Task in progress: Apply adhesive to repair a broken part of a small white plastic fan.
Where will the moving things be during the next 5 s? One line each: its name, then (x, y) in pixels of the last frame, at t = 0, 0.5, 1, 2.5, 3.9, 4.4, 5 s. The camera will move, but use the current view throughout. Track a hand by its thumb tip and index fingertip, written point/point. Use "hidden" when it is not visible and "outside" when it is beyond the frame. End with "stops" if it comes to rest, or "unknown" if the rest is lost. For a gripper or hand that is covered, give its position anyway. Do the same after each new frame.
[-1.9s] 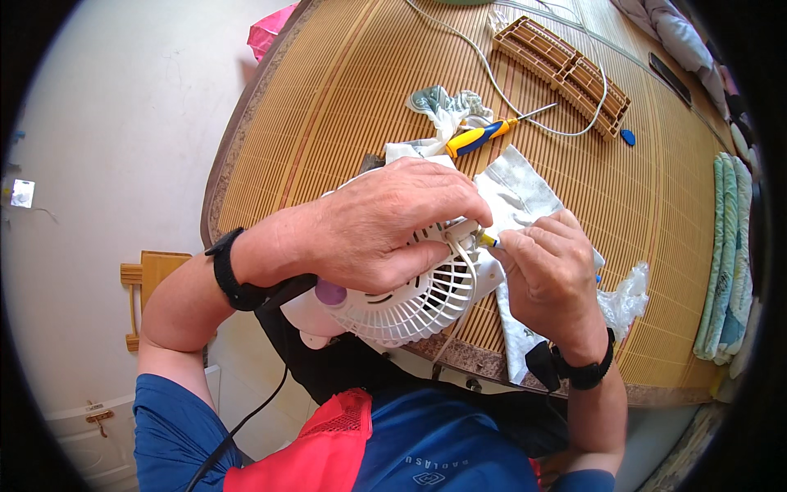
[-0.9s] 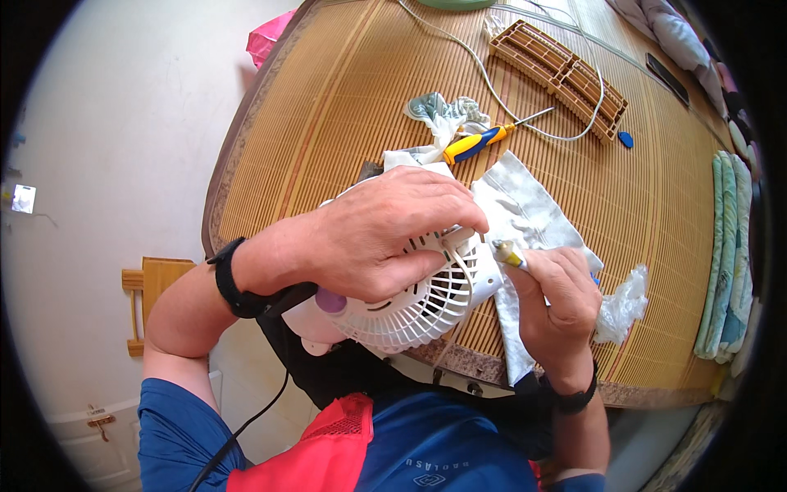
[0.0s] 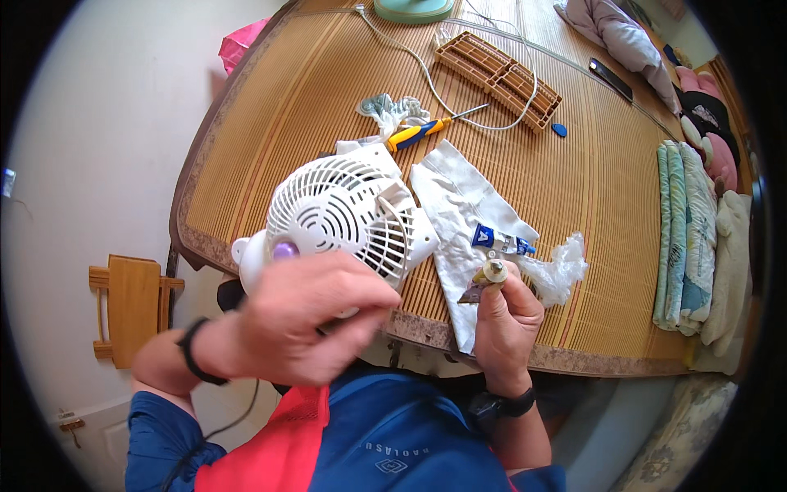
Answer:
yellow adhesive tube: (488, 278) (471, 332) (447, 325) (438, 339) (435, 345) (437, 345) (438, 337)
metal nail clipper with file: hidden (517, 323) (515, 312) (491, 381) (490, 385) (487, 387) (508, 379)
left hand: (377, 305)/(397, 289) (453, 345)/(463, 325) (446, 333)/(450, 324) (437, 346)/(444, 337) (432, 349)/(437, 344) (428, 349)/(435, 346) (433, 345)/(438, 336)
right hand: (480, 292)/(483, 267) (455, 344)/(464, 326) (514, 321)/(527, 310) (489, 376)/(488, 366) (483, 379)/(481, 371) (478, 380)/(476, 373) (503, 365)/(498, 356)

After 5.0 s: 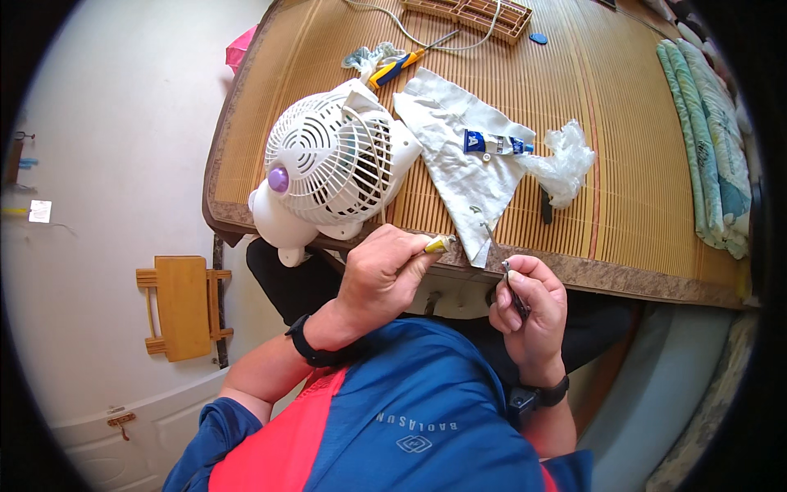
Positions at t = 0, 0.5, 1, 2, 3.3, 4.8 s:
yellow adhesive tube: (435, 245) (443, 233) (442, 231) (446, 236) (446, 236) (455, 225)
metal nail clipper with file: (509, 276) (516, 249) (503, 253) (494, 262) (488, 265) (492, 253)
left hand: (432, 256)/(434, 242) (442, 242)/(444, 232) (442, 241)/(444, 230) (443, 242)/(444, 235) (437, 244)/(440, 236) (458, 236)/(460, 226)
right hand: (515, 274)/(507, 264) (522, 251)/(517, 244) (511, 259)/(504, 250) (502, 268)/(497, 260) (494, 270)/(490, 262) (501, 259)/(495, 253)

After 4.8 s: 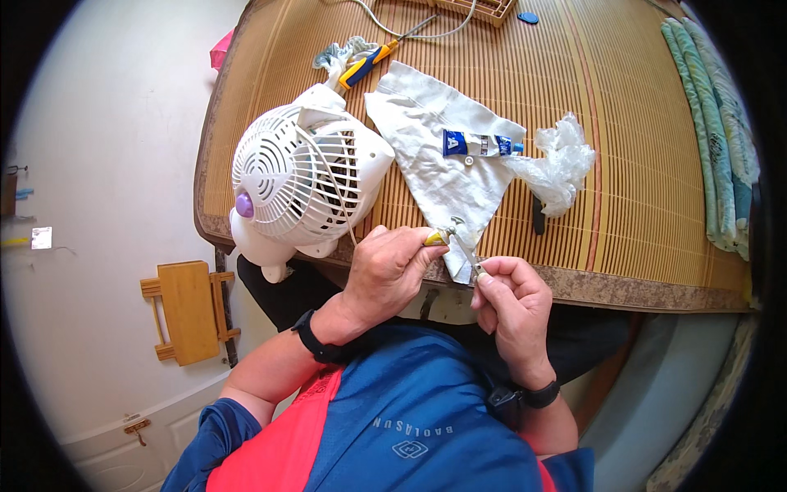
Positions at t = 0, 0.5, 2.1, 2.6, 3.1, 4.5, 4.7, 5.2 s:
yellow adhesive tube: (435, 239) (437, 237) (440, 234) (441, 235) (442, 237) (393, 251) (425, 235) (478, 202)
metal nail clipper with file: (477, 268) (479, 265) (479, 259) (479, 259) (480, 259) (488, 250) (488, 257) (492, 268)
left hand: (440, 250)/(441, 239) (441, 248)/(442, 239) (443, 245)/(443, 240) (441, 246)/(442, 240) (439, 247)/(442, 241) (401, 272)/(395, 252) (434, 259)/(432, 239) (482, 224)/(485, 207)
right hand: (486, 275)/(480, 268) (487, 272)/(481, 265) (487, 264)/(481, 259) (488, 264)/(481, 260) (489, 263)/(482, 260) (499, 256)/(502, 239) (509, 263)/(521, 242) (587, 187)/(605, 149)

